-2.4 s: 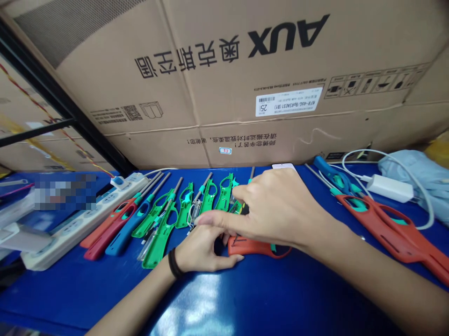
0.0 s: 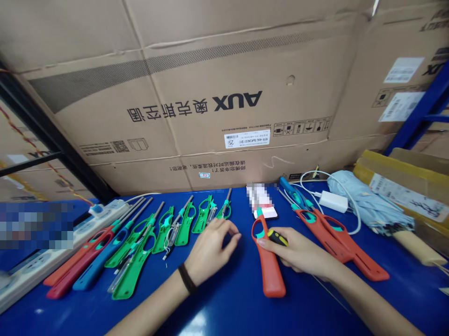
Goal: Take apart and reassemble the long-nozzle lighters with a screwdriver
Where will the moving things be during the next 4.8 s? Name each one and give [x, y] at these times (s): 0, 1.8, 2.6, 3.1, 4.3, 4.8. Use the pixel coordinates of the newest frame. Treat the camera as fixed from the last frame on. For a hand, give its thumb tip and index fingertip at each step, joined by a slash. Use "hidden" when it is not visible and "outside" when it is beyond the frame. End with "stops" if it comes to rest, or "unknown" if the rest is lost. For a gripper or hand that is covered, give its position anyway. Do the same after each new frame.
black and yellow screwdriver: [295, 252] [282, 251] [285, 246] [299, 245] [265, 225] [282, 243]
orange long-nozzle lighter: [267, 252] [313, 230] stops
green lighter shell half: [222, 215] [222, 215] [220, 216] [226, 270] [239, 268] [239, 270]
metal nozzle with wired igniter: [227, 203] [227, 203] [227, 200] [242, 248] [258, 254] [259, 255]
left hand: [240, 236]/[238, 238] [113, 220]/[108, 223] [234, 211]/[229, 197] [239, 279]/[250, 248] [219, 285]/[220, 265] [212, 236]/[218, 221]
right hand: [256, 241]/[265, 247] [252, 243]/[255, 244] [258, 236]/[261, 233] [277, 210]/[274, 216] [271, 216]/[267, 200] [273, 212]/[265, 206]

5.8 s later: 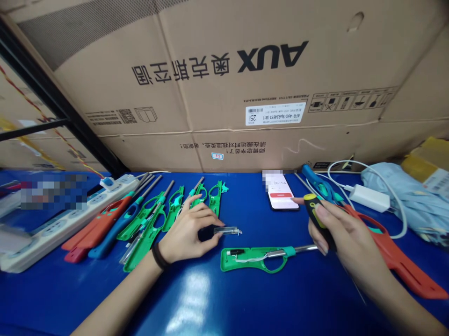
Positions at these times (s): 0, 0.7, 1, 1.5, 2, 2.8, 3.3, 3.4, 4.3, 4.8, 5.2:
black and yellow screwdriver: [330, 241] [331, 239] [332, 239] [318, 234] [307, 249] [288, 275] [298, 260] [298, 258] [294, 256] [302, 241] [299, 242]
green lighter shell half: [254, 259] [254, 259] [254, 259] [254, 259] [254, 259] [244, 263] [251, 262] [251, 261] [252, 264] [257, 260] [259, 260]
green lighter shell half: [214, 199] [222, 202] [228, 229] [231, 221] stops
clear lighter fuel tank: [226, 231] [230, 246] stops
teal lighter trigger: [224, 189] [224, 189] [224, 189] [224, 189] [247, 218] [254, 259] [261, 247] [262, 246] [263, 253] [267, 232] [265, 235]
metal nozzle with wired igniter: [288, 251] [288, 251] [288, 251] [288, 251] [288, 251] [277, 255] [270, 257] [271, 257] [272, 263] [280, 254] [280, 258]
left hand: [220, 231]/[225, 228] [240, 200]/[237, 187] [247, 223]/[257, 210] [233, 209]/[233, 211] [252, 227]/[249, 217] [257, 278]/[261, 251] [234, 255]/[236, 250] [231, 257]/[234, 253] [243, 254]/[246, 252] [240, 247]/[245, 244] [241, 260]/[241, 254]
right hand: [313, 205]/[294, 200] [315, 203]/[294, 200] [316, 204]/[294, 200] [292, 224]/[285, 208] [283, 249]/[274, 239] [284, 259]/[258, 253] [288, 251]/[268, 244] [288, 249]/[269, 244] [291, 253]/[270, 249] [293, 241]/[277, 231] [296, 245]/[278, 234]

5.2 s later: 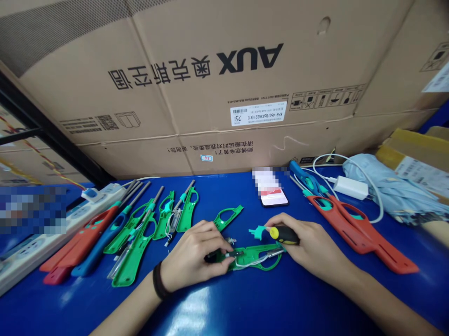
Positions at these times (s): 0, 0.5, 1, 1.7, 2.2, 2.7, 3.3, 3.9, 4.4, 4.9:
black and yellow screwdriver: [289, 236] [285, 243] [276, 265] [299, 240] [303, 232] [300, 232] [298, 234] [298, 234] [318, 236] [294, 236]
green lighter shell half: [251, 258] [241, 303] stops
green lighter shell half: [222, 221] [218, 226] [233, 242] [246, 248] [235, 248] stops
teal lighter trigger: [257, 232] [257, 245] [245, 266] [260, 228] [265, 219] [263, 220] [262, 223] [262, 223] [275, 218] [260, 223]
metal nozzle with wired igniter: [272, 254] [273, 264] [276, 287] [275, 258] [277, 248] [277, 250] [280, 251] [280, 251] [280, 251] [275, 249]
left hand: [234, 260]/[234, 255] [227, 235]/[229, 222] [232, 250]/[241, 234] [241, 273]/[242, 272] [223, 253]/[226, 254] [225, 251]/[225, 254] [223, 246]/[225, 248] [224, 244]/[225, 250] [234, 249]/[241, 251] [236, 256]/[246, 246]
right hand: [287, 239]/[269, 230] [285, 245]/[266, 240] [275, 262]/[255, 259] [276, 230]/[270, 225] [283, 223]/[278, 218] [280, 225]/[277, 220] [280, 227]/[274, 221] [280, 227]/[274, 221] [289, 221]/[286, 217] [279, 228]/[270, 222]

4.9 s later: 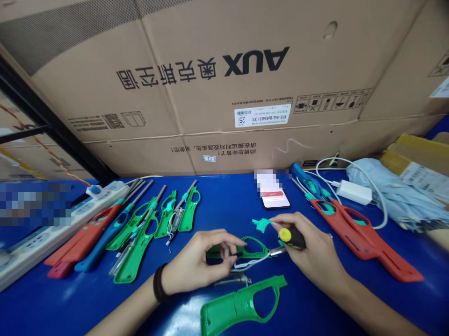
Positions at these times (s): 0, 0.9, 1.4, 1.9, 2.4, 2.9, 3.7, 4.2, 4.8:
black and yellow screwdriver: [295, 239] [283, 258] [281, 259] [283, 258] [287, 252] [289, 244] [294, 238] [296, 236] [296, 249]
teal lighter trigger: [261, 225] [249, 252] [248, 253] [249, 250] [253, 245] [256, 238] [258, 237] [262, 232] [253, 243]
metal nozzle with wired igniter: [276, 251] [263, 258] [265, 257] [267, 254] [267, 251] [267, 247] [270, 249] stops
left hand: [236, 257]/[247, 247] [238, 249]/[241, 248] [239, 248]/[244, 242] [236, 249]/[247, 239] [234, 245]/[243, 234] [232, 238]/[240, 229] stops
right hand: [280, 231]/[271, 224] [268, 247]/[258, 248] [271, 248]/[258, 249] [273, 245]/[260, 247] [273, 240]/[264, 241] [277, 240]/[269, 238] [270, 240]/[266, 239] [266, 240]/[268, 240] [263, 241]/[265, 245]

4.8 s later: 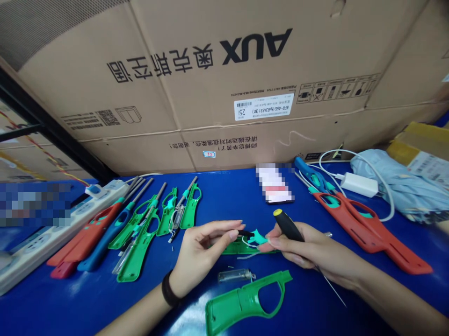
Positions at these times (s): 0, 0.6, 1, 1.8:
left hand: [239, 234]/[243, 224] [239, 234]/[242, 223] [244, 240]/[248, 229] [240, 240]/[245, 233]

